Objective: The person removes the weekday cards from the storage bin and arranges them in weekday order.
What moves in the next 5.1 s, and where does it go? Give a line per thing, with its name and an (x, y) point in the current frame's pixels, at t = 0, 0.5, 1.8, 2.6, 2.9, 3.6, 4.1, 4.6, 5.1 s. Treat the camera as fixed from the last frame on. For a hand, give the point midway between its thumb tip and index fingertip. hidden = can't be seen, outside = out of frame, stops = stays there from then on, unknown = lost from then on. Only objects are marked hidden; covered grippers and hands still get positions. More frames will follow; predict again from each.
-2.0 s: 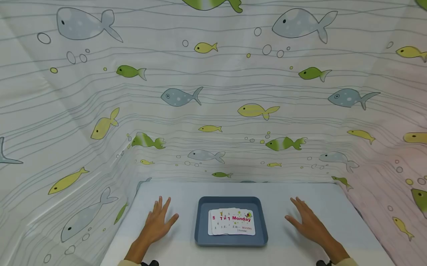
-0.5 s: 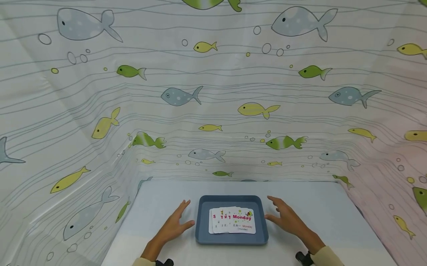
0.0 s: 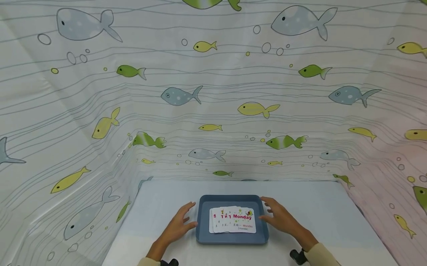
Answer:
right hand: (254, 210) (246, 214) (239, 219) (238, 222) (238, 223) (239, 220) (239, 220) (240, 216) (242, 209)

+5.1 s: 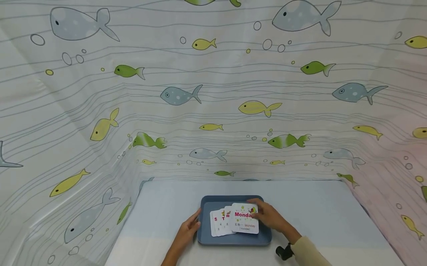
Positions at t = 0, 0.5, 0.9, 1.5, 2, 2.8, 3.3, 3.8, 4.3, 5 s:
Monday card: (245, 219) (253, 213) (264, 210) (277, 207) (284, 205) (282, 205) stops
right hand: (244, 210) (254, 206) (266, 203) (279, 200) (285, 198) (282, 198) (280, 200) (279, 205) stops

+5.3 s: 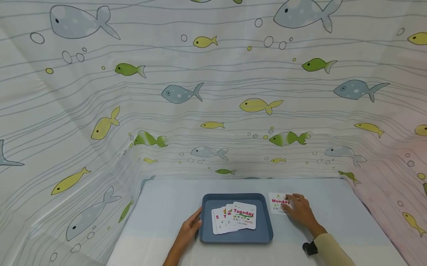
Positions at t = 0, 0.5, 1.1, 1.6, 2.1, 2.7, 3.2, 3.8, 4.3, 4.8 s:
right hand: (281, 203) (283, 203) (263, 202) (251, 207) (244, 215) (241, 215) stops

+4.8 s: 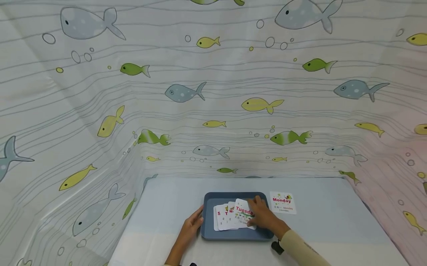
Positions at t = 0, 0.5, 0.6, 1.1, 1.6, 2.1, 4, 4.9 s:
Tuesday card: (246, 213) (245, 211) (244, 211) (246, 212) (249, 207) (251, 206) (286, 203) (307, 202)
right hand: (242, 214) (241, 212) (241, 211) (242, 207) (249, 202) (252, 201) (288, 197) (311, 194)

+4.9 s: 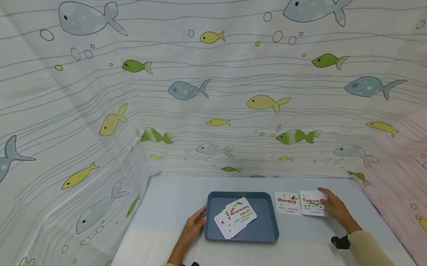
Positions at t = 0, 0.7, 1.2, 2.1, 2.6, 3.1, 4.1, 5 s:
right hand: (318, 195) (315, 198) (314, 200) (309, 204) (311, 204) (315, 200) (253, 204) (242, 204)

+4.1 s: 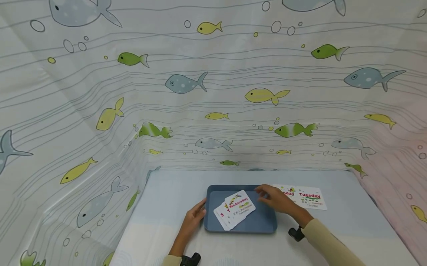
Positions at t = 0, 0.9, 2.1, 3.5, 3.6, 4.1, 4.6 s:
right hand: (252, 197) (241, 198) (236, 202) stops

